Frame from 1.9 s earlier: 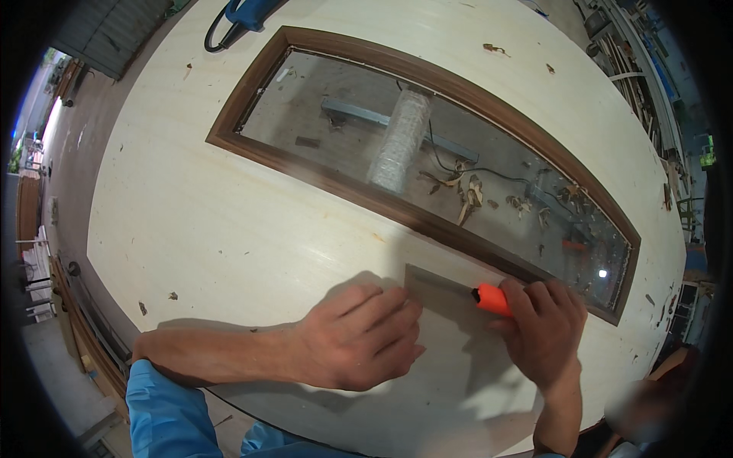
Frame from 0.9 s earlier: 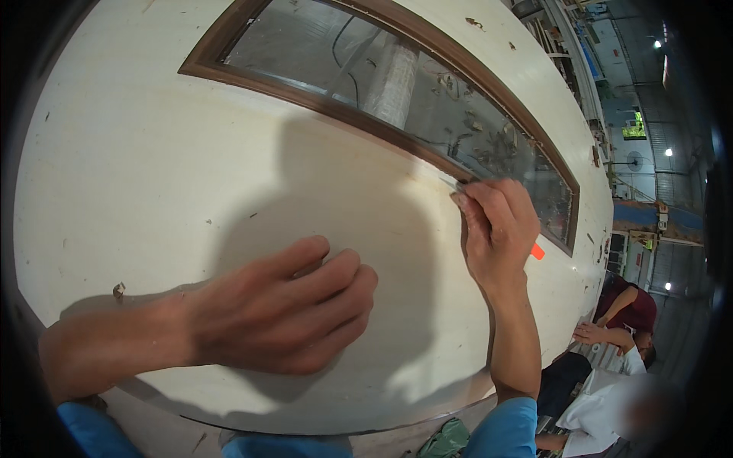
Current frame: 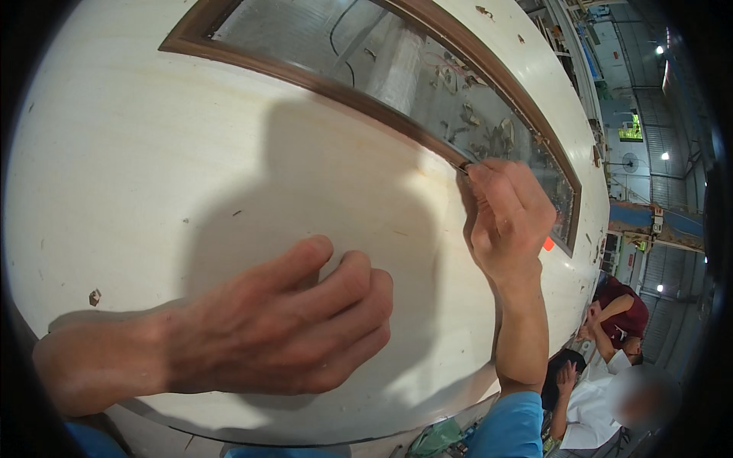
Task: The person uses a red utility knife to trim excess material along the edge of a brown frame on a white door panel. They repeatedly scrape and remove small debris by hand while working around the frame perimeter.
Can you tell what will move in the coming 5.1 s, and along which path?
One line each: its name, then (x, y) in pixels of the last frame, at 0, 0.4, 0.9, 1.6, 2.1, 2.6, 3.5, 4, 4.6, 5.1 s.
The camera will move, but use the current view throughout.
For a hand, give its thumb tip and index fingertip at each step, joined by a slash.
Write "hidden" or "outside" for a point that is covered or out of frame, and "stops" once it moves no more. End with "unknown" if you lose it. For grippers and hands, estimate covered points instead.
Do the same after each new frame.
red-orange utility knife: (547, 243) (463, 164) (546, 244) (547, 243) (552, 239) (543, 258) (559, 234) (545, 249) (553, 237) (548, 240)

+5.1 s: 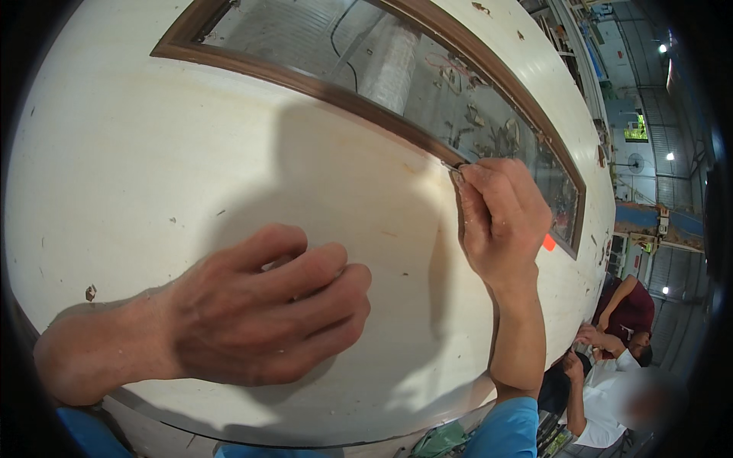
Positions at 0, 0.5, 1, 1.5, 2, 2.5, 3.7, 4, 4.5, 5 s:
red-orange utility knife: (547, 242) (549, 235) (540, 237) (539, 237) (542, 235) (525, 224) (564, 254) (562, 250) (563, 251) (575, 212)
left hand: (325, 315)/(349, 306) (322, 315)/(348, 309) (320, 318)/(342, 306) (323, 323)/(336, 307) (321, 320)/(343, 306) (295, 247)/(310, 209) (368, 273)/(397, 231) (378, 285)/(397, 242) (388, 294)/(400, 258) (391, 287)/(409, 261)
right hand: (457, 178)/(466, 177) (465, 181)/(464, 174) (444, 179)/(449, 170) (440, 173)/(446, 167) (446, 178)/(446, 167) (424, 237)/(425, 226) (488, 217)/(497, 214) (485, 200)/(490, 193) (488, 206)/(492, 190) (491, 195)/(499, 190)

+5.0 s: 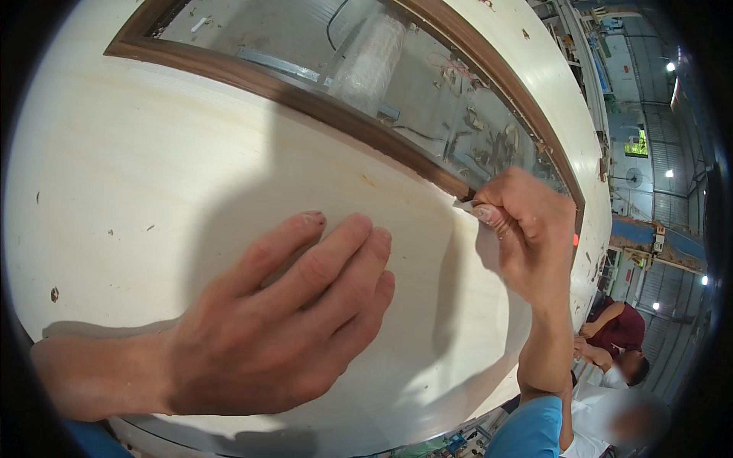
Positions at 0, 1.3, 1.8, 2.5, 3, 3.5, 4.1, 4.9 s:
red-orange utility knife: (575, 239) (471, 202) (559, 273) (571, 250) (555, 276) (561, 263) (554, 274) (571, 246)
left hand: (348, 313)/(370, 286) (353, 322)/(370, 290) (352, 322)/(369, 290) (348, 323)/(369, 288) (349, 324)/(370, 290) (352, 328)/(370, 291) (358, 332)/(372, 294) (351, 331)/(370, 289)
right hand: (477, 211)/(487, 206) (475, 212)/(483, 208) (467, 212)/(478, 209) (473, 205)/(484, 209) (461, 209)/(474, 209) (469, 221)/(473, 211) (461, 213)/(472, 210) (462, 206)/(479, 207)

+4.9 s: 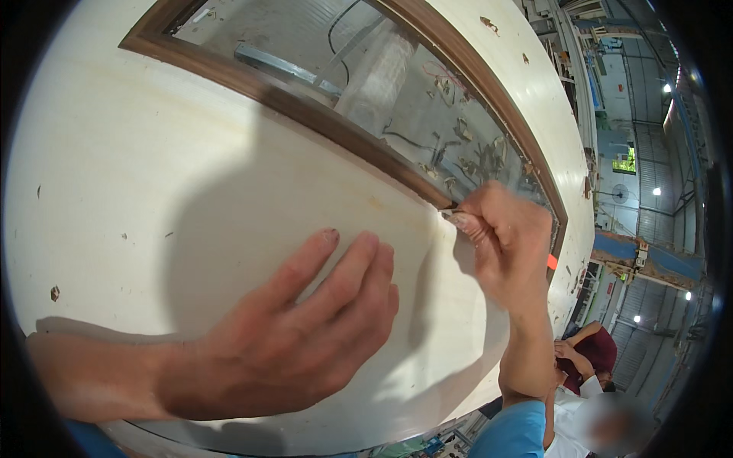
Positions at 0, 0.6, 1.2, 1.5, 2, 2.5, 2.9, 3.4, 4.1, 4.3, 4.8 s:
red-orange utility knife: (551, 261) (536, 284) (552, 242) (537, 336) (459, 449) (260, 205) (329, 173) (358, 163) (373, 165) (368, 167) (341, 151)
left hand: (350, 330)/(369, 293) (350, 334)/(369, 296) (347, 330)/(368, 293) (344, 342)/(368, 313) (415, 454)/(413, 415) (193, 231)/(348, 208) (266, 199)/(399, 185) (276, 176)/(427, 190) (294, 151)/(427, 200) (285, 151)/(423, 203) (246, 143)/(410, 192)
right hand: (454, 219)/(470, 221) (449, 218)/(460, 220) (449, 212)/(469, 215) (541, 343)/(548, 345) (577, 411)/(563, 421) (528, 276)/(517, 276) (533, 275)/(517, 271) (532, 272)/(520, 268) (537, 270)/(524, 268) (536, 270)/(523, 268) (543, 270)/(526, 267)

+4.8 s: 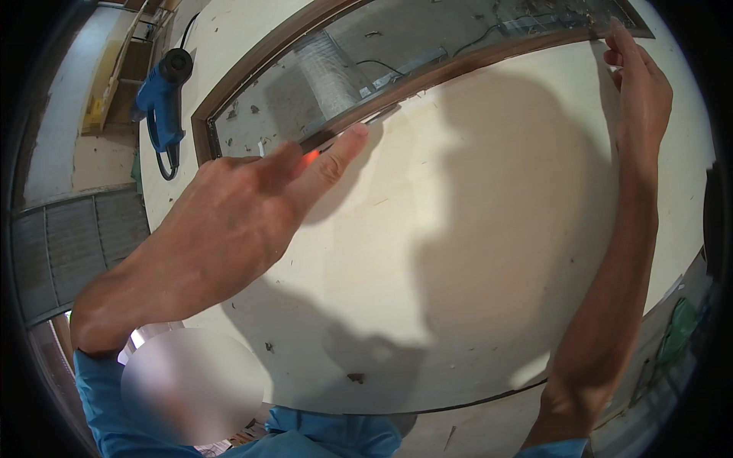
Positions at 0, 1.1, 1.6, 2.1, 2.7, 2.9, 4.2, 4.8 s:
red-orange utility knife: (309, 158) (347, 226) (551, 122) (527, 97) (523, 91) stops
left hand: (284, 199)/(359, 128) (339, 218)/(338, 184) (571, 193)/(562, 167) (533, 190)/(478, 130) (537, 184)/(470, 124) (537, 183)/(473, 123) (527, 181)/(470, 126) (528, 184)/(472, 126)
right hand: (607, 23)/(607, 39) (610, 45)/(582, 41) (588, 140)/(558, 98) (577, 106)/(533, 72) (574, 106)/(525, 66) stops

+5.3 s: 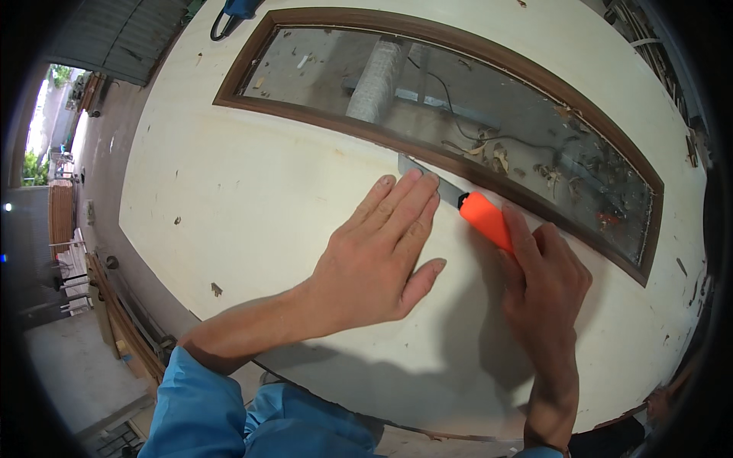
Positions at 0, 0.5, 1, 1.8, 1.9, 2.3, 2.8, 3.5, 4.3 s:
red-orange utility knife: (482, 214) (489, 210) (496, 212) (488, 218) (486, 222) (488, 220) (496, 219) (485, 227) (495, 222)
right hand: (503, 252)/(508, 206) (519, 243)/(513, 201) (515, 248)/(518, 199) (509, 253)/(514, 208) (503, 258)/(508, 209) (505, 254)/(514, 207) (513, 259)/(521, 208) (498, 260)/(510, 215) (509, 262)/(521, 211)

